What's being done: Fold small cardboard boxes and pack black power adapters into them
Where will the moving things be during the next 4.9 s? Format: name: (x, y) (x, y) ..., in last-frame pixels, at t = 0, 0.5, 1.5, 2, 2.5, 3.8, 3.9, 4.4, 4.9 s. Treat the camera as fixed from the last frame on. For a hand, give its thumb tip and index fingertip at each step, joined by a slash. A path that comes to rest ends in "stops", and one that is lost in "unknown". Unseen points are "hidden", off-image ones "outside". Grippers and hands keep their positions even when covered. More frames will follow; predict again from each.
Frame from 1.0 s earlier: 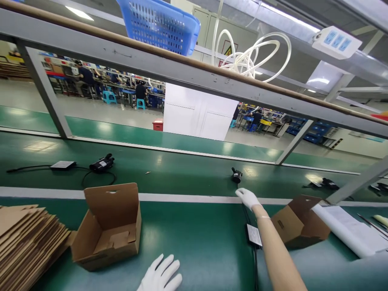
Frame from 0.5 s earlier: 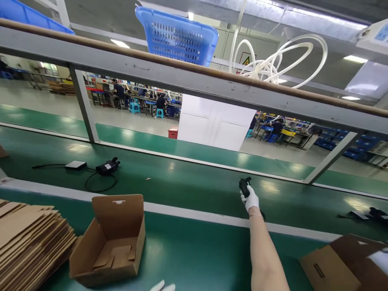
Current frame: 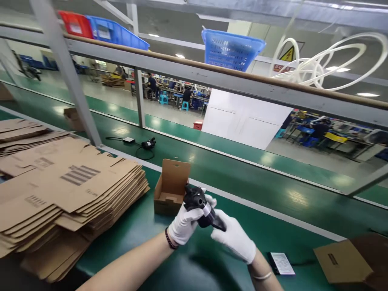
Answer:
small brown cardboard box: (171, 189) (171, 189) (174, 191) (173, 189) (176, 189) (178, 196) (180, 194) (179, 192) (184, 180)
black power adapter with cable: (201, 208) (169, 274) (160, 189) (166, 197) (172, 203) (171, 198) (173, 198) (173, 203) (152, 144)
small brown cardboard box: (64, 182) (64, 182) (64, 182) (64, 182) (64, 182) (64, 182) (64, 182) (64, 182) (51, 183)
left hand: (203, 207)/(206, 187) (184, 284)/(195, 257) (169, 209)/(164, 173) (172, 209)/(169, 176) (168, 212)/(175, 201) (172, 196)/(172, 197) (173, 196)/(173, 196) (172, 200)/(173, 205) (134, 178)/(126, 165)

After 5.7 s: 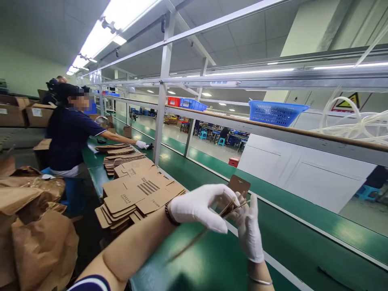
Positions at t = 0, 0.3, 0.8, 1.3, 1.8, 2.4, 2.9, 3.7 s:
small brown cardboard box: (209, 226) (231, 245) (230, 251) (234, 233) (227, 233) (220, 211) (208, 208) (232, 219)
left hand: (231, 232)/(234, 201) (227, 224)/(223, 205) (217, 215)/(211, 210) (225, 223)/(229, 216) (217, 220)/(224, 223) (204, 199)/(199, 188) (188, 192)/(191, 186) (203, 225)/(196, 207)
right hand: (249, 210)/(250, 194) (271, 234)/(252, 217) (259, 230)/(245, 216) (254, 242)/(242, 227) (243, 241)/(234, 233) (272, 231)/(268, 218) (242, 234)/(240, 229) (250, 223)/(251, 225)

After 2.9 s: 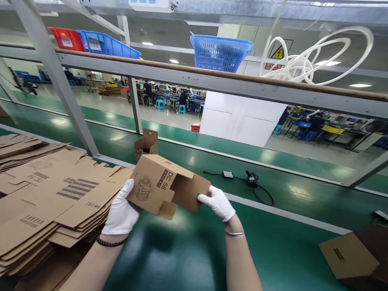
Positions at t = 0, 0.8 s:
small brown cardboard box: (164, 186) (189, 189)
left hand: (133, 179)/(136, 170) (163, 203)/(154, 188)
right hand: (201, 195)/(200, 190) (207, 184)/(208, 184)

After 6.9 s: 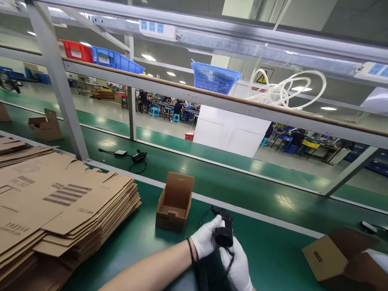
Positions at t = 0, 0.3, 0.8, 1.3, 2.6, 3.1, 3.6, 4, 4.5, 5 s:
black power adapter with cable: (224, 230) (217, 221) (174, 193) (160, 186) (176, 208) (172, 195) (175, 211) (180, 212) (183, 213) (185, 199)
left hand: (222, 215)/(230, 225) (225, 239)/(218, 207) (188, 198)/(174, 183) (171, 191)/(151, 171) unknown

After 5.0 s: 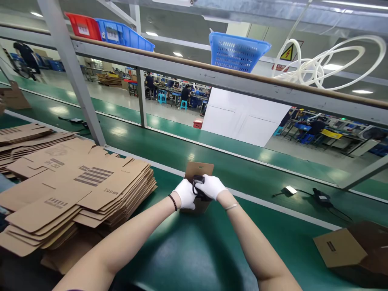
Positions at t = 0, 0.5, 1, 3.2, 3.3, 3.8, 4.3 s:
small brown cardboard box: (197, 190) (198, 189) (200, 188) (180, 147) stops
black power adapter with cable: (199, 186) (196, 194) (200, 196) hidden hidden (162, 135) (162, 135)
small brown cardboard box: (76, 182) (76, 182) (76, 182) (192, 205) (189, 204) (204, 192) (203, 195)
left hand: (194, 206)/(196, 195) (190, 189)/(189, 193) (193, 194)/(193, 195) unknown
right hand: (197, 184)/(200, 184) (196, 188)/(197, 188) (198, 193)/(194, 192) (216, 187)/(208, 173) (211, 190)/(203, 174) (218, 195)/(215, 192) (219, 193)/(212, 198)

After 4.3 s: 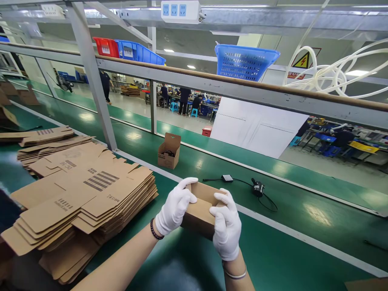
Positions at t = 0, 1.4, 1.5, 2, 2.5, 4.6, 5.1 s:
small brown cardboard box: (202, 210) (181, 186) (184, 188) (175, 182) (179, 185) (174, 190) (174, 190)
black power adapter with cable: hidden outside outside outside outside outside (331, 178)
left hand: (189, 195)/(195, 202) (157, 171)/(162, 166) (158, 172)/(163, 167) (147, 173)/(155, 165) (148, 176)/(158, 168) unknown
right hand: (219, 211)/(211, 215) (220, 204)/(218, 196) (222, 210)/(220, 203) (247, 193)/(253, 189) (225, 195)/(217, 188) (288, 209)/(294, 211) (302, 214)/(301, 215)

